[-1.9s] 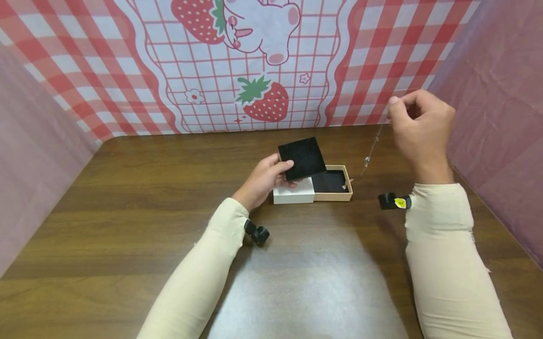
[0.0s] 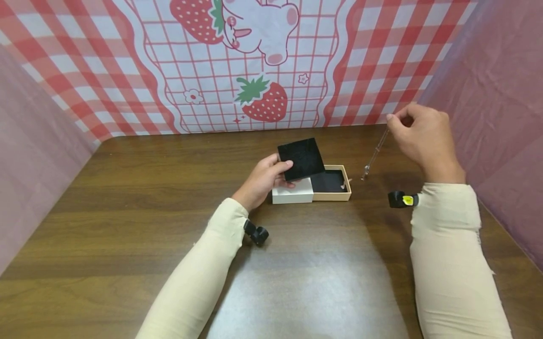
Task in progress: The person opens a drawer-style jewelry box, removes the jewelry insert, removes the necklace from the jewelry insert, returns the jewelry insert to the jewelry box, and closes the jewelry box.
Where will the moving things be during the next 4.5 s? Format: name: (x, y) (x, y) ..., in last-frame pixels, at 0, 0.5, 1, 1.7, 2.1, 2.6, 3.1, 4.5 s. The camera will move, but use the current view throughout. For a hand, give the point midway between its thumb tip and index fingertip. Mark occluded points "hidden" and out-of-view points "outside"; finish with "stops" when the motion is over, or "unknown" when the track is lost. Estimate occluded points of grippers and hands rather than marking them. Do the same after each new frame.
right hand: (395, 120) (392, 124) (386, 129) (382, 137) (376, 142) (372, 148) (370, 152) (362, 159)

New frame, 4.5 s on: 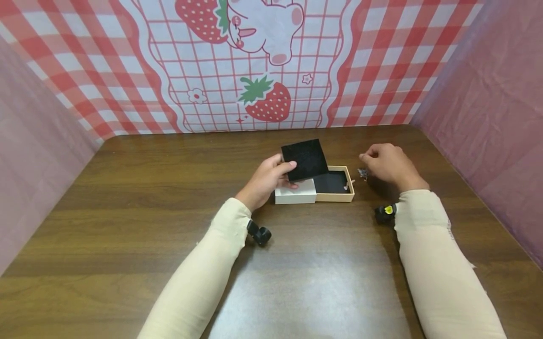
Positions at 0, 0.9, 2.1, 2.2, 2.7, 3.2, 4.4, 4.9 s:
black square jewelry insert: (305, 160) (306, 161) (313, 168) (314, 169) (320, 171) (326, 173) (334, 177) (336, 178)
left hand: (302, 163) (302, 165) (304, 171) (305, 172) (313, 171) (322, 171) (327, 177) (327, 175)
right hand: (365, 160) (351, 166) (349, 176) (350, 176) stops

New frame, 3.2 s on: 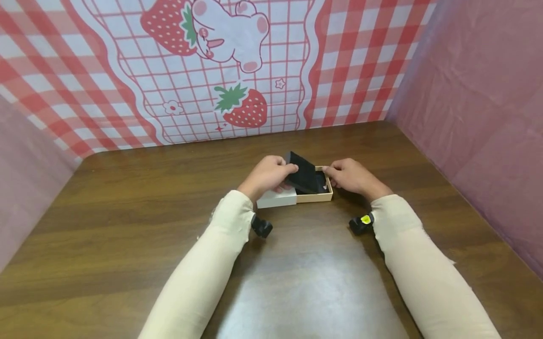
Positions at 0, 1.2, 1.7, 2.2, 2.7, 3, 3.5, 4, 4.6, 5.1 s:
black square jewelry insert: (303, 173) (312, 176) (313, 177) (314, 179) (314, 180) stops
left hand: (298, 172) (304, 177) (304, 176) (301, 178) (305, 177) (307, 179) (310, 181) (309, 178) (302, 170) (281, 173)

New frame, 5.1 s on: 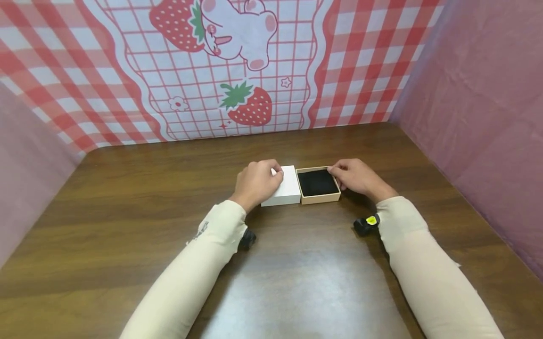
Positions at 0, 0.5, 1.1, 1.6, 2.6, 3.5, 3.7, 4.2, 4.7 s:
left hand: (286, 172) (274, 176) (273, 174) stops

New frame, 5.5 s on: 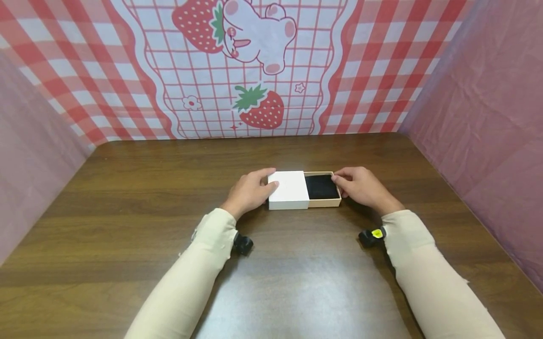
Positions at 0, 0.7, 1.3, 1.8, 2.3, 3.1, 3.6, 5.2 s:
tan jewelry box drawer: (322, 189) (321, 189) (320, 189) (319, 189) (317, 190) (315, 190) (313, 190) (309, 190)
right hand: (337, 179) (335, 180) (333, 180) (331, 180) (330, 181) (325, 183) (323, 184) (317, 187)

